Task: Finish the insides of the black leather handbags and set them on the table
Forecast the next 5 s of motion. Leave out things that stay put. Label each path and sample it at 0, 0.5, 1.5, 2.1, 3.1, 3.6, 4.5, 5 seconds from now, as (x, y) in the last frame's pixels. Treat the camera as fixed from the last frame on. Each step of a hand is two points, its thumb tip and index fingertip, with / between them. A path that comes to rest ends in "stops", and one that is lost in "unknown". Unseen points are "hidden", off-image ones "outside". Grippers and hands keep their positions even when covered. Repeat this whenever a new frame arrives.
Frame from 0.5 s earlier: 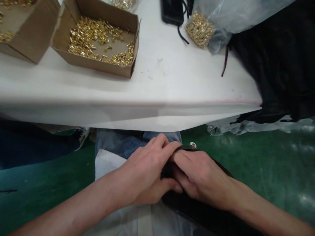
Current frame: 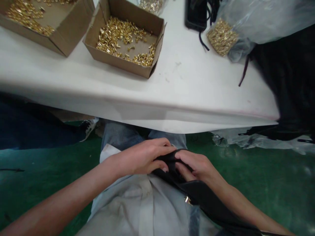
black leather handbag with gold clasp: (197, 192) (192, 192) (194, 203) (191, 204) (188, 209) (181, 208) (171, 204) (171, 202)
left hand: (169, 168)/(179, 158) (166, 161)/(173, 162) (168, 165)/(184, 156) (165, 170)/(173, 160) (160, 176)/(161, 167) unknown
right hand: (176, 162)/(174, 166) (176, 165)/(173, 169) (174, 166)/(171, 166) (171, 164)/(170, 169) (166, 170)/(167, 173) (164, 170)/(164, 173) (167, 178)/(160, 180) (168, 182)/(162, 191)

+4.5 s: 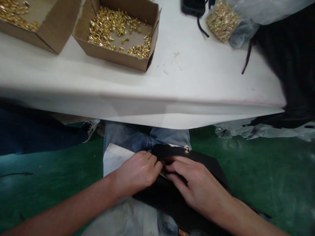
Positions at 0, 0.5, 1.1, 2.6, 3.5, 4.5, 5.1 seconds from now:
black leather handbag with gold clasp: (177, 199) (177, 197) (179, 196) (180, 197) (185, 195) (189, 195) (188, 192)
left hand: (158, 166)/(156, 172) (160, 170)/(155, 173) (160, 168)/(154, 172) (163, 171)/(160, 172) (163, 171)/(166, 168) (163, 172)/(166, 171) (166, 171)/(168, 171)
right hand: (171, 174)/(165, 175) (172, 178)/(167, 187) (174, 180)/(164, 187) (177, 179)/(171, 189) (177, 164)/(176, 175) (173, 162)/(164, 159) (174, 161)/(167, 162)

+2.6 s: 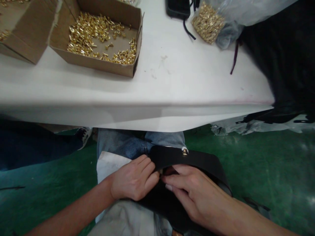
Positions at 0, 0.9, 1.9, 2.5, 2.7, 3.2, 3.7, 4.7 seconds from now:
black leather handbag with gold clasp: (175, 205) (180, 202) (185, 201) (184, 198) (182, 203) (170, 203) (171, 204) (176, 206)
left hand: (157, 178)/(155, 179) (157, 178)/(160, 174) (158, 178)/(160, 178) (160, 177)/(162, 177) (154, 174)/(159, 174) (149, 173)/(156, 176) (151, 177)/(157, 177) (158, 174)/(161, 173)
right hand: (171, 185)/(166, 197) (172, 170)/(171, 181) (168, 167)/(159, 164) (169, 166)/(162, 167) (168, 173)/(158, 170) (166, 188)/(159, 176) (165, 184)/(159, 183) (170, 178)/(163, 176)

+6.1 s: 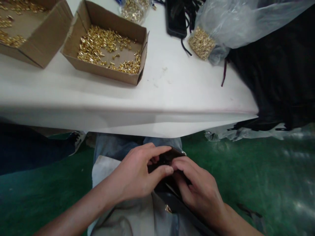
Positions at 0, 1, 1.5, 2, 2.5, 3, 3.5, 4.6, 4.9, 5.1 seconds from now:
black leather handbag with gold clasp: (180, 202) (179, 197) (184, 191) (186, 194) (183, 197) (185, 196) (186, 199) (185, 185) (186, 193) (186, 195)
left hand: (168, 168)/(173, 149) (156, 164)/(159, 173) (160, 161)/(163, 168) (169, 162)/(170, 165) (170, 167)/(168, 164) (167, 169)/(168, 172) (164, 170)/(168, 180) (164, 166)/(163, 163) (168, 172)/(164, 164) (167, 173)/(163, 167)
right hand: (177, 171)/(170, 172) (176, 169)/(168, 171) (175, 168)/(166, 167) (176, 158)/(170, 159) (177, 160)/(170, 159) (179, 163)/(169, 167) (179, 170)/(169, 171) (181, 169)/(171, 162) (177, 173)/(168, 168) (174, 171)/(167, 168)

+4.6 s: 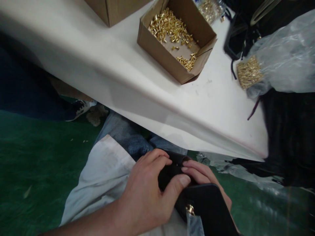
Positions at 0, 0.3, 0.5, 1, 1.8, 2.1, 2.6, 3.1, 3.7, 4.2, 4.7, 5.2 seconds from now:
black leather handbag with gold clasp: (197, 200) (192, 207) (192, 209) (194, 213) (201, 219) (199, 223) (204, 218) (205, 216) (201, 220) (199, 220) (198, 217) (198, 217)
left hand: (183, 173)/(177, 169) (178, 180)/(175, 171) (176, 180)/(172, 173) (179, 181)/(170, 174) (179, 180)/(179, 183) (181, 182)/(183, 188) (183, 180)/(190, 186) (181, 183)/(188, 179) (185, 190)/(190, 183) (186, 191)/(190, 183) (178, 168)/(186, 170) (190, 168)/(192, 172)
right hand: (191, 182)/(182, 171) (184, 184)/(178, 176) (181, 180)/(176, 175) (183, 179)/(179, 177) (189, 206)/(178, 198) (188, 206)/(177, 202) (190, 192)/(182, 187) (193, 189)/(185, 183) (194, 191)/(187, 187) (197, 187)/(187, 182) (195, 183)/(188, 182) (197, 182)/(188, 182)

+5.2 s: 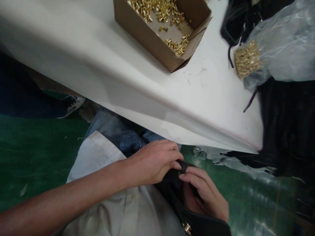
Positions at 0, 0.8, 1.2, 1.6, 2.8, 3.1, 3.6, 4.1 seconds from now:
black leather handbag with gold clasp: (187, 213) (186, 215) (185, 218) (180, 214) (182, 209) (182, 209) (170, 214) (171, 220)
left hand: (181, 164)/(183, 167) (186, 166)/(184, 177) (186, 170)/(186, 183) (177, 169)/(182, 174) (171, 171)/(174, 176) (167, 165)/(175, 172) (163, 175)/(181, 167) (158, 179)/(150, 171)
right hand: (188, 177)/(179, 178) (188, 181)/(186, 175) (189, 186)/(185, 174) (184, 183)/(179, 178) (183, 179)/(181, 179) (185, 179)/(179, 176) (166, 169)/(162, 170) (164, 176)/(163, 172)

